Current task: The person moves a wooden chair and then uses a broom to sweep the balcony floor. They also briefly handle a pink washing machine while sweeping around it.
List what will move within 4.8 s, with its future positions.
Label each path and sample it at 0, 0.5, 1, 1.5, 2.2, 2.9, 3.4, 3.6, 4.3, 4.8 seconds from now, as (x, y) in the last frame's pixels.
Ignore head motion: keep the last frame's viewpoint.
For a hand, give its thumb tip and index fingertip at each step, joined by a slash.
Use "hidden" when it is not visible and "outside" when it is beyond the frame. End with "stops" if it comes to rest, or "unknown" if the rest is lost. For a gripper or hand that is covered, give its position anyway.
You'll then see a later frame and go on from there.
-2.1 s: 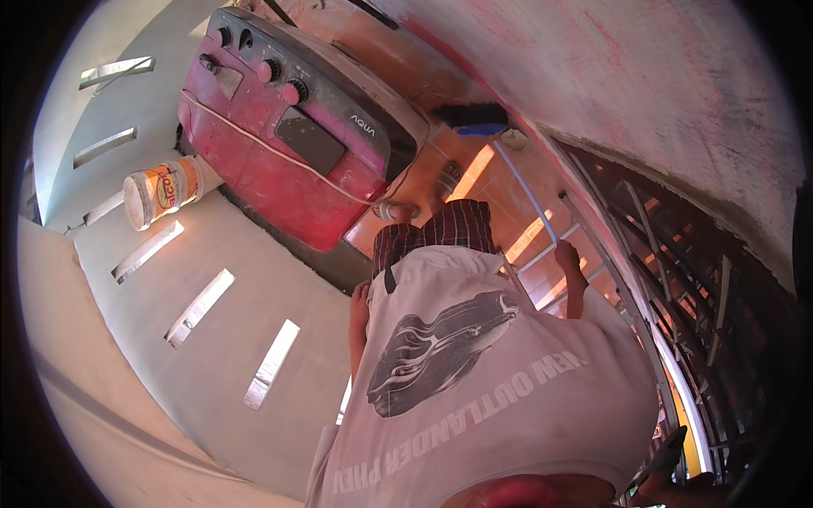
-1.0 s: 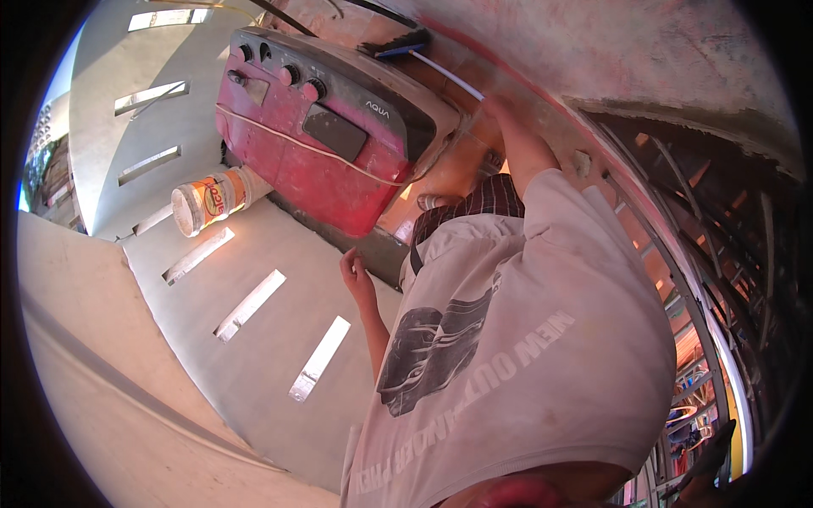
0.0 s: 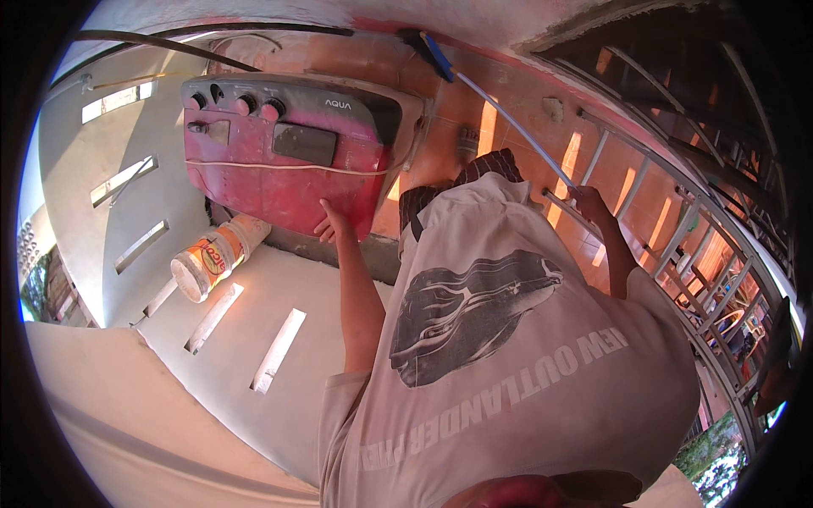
blue broom with black bristles: (473, 86) (413, 73) (534, 145) (539, 182) (502, 254) (513, 274) (522, 208) (511, 198) (493, 197) (522, 203)
flat grey scraper sheet: (553, 109) (553, 109) (553, 109) (553, 109) (553, 109) (553, 109) (553, 109) (553, 109) (541, 129) (543, 164)
left hand: (317, 202)/(320, 230) (319, 196)/(328, 221) (327, 187)/(345, 186) (361, 194)/(345, 180) (365, 274)/(364, 269) (457, 269)/(459, 260) (512, 175)/(511, 173) (533, 147)/(529, 146) (553, 127)/(554, 123) (546, 176)/(548, 168)
right hand: (568, 189)/(569, 197) (496, 105)/(506, 106) (572, 220)/(578, 229) (537, 259)/(527, 262) (487, 336)/(480, 339) (492, 342)/(484, 343) (487, 317)/(483, 322) (483, 321)/(481, 325) (479, 327)/(478, 330) (489, 310)/(484, 315)

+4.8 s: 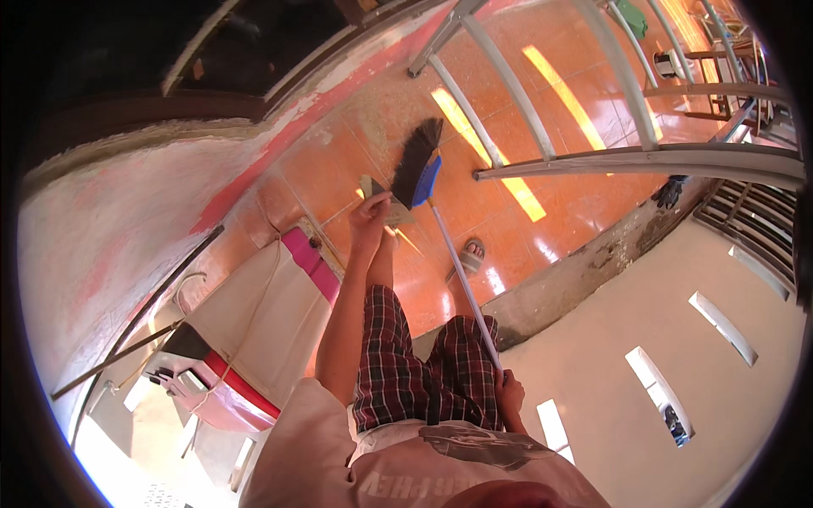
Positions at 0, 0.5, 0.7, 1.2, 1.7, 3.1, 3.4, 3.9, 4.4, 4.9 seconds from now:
blue broom with black bristles: (441, 226) (438, 241) (437, 247) (400, 240) (219, 252) (203, 254) (191, 260) (175, 308) (231, 208) (181, 256)
flat grey scraper sheet: (373, 192) (395, 376) (250, 397) (254, 406) (255, 405) (237, 401) stops
left hand: (386, 200)/(383, 188) (385, 385)/(356, 364) (277, 421)/(257, 413) (263, 408)/(267, 401) (267, 416)/(272, 423) (246, 406)/(252, 415) stops
right hand: (500, 371)/(503, 376) (530, 333)/(530, 334) (541, 323)/(544, 321) (549, 305)/(557, 292) (324, 291)/(327, 270) (210, 214)/(211, 207) (189, 211)/(196, 204) (183, 280)/(185, 278) (255, 143)/(265, 137) (187, 201)/(195, 193)

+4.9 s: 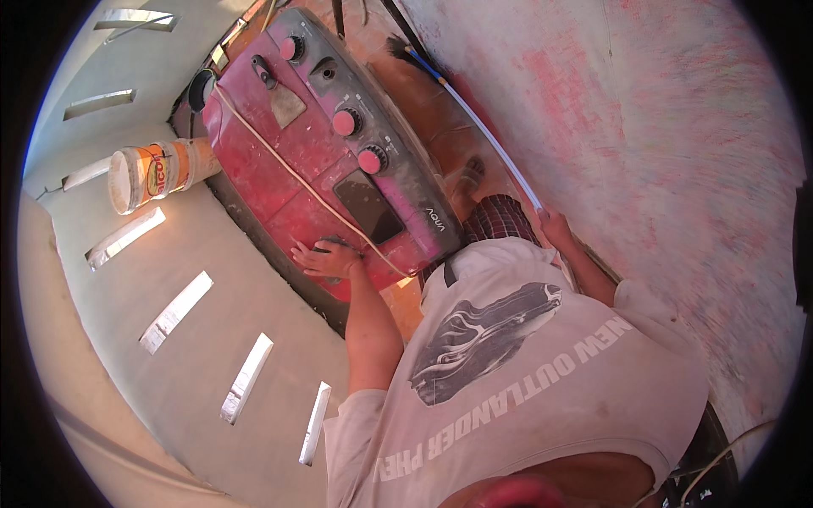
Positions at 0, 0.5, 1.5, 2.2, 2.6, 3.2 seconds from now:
blue broom with black bristles: (462, 104) (406, 63) (482, 179) (508, 252) (527, 313) (490, 237)
flat grey scraper sheet: (330, 245) (333, 247) (329, 233) (326, 231) stops
left hand: (316, 242)/(298, 243) (317, 243)/(298, 244) (311, 231)/(293, 232) (309, 232)/(292, 232) (309, 228)/(291, 230) (305, 226)/(288, 227)
right hand: (540, 210)/(538, 202) (458, 112)/(458, 111) (517, 285)/(519, 285) (521, 331)/(522, 337) (532, 379)/(532, 384) (513, 314)/(516, 316)

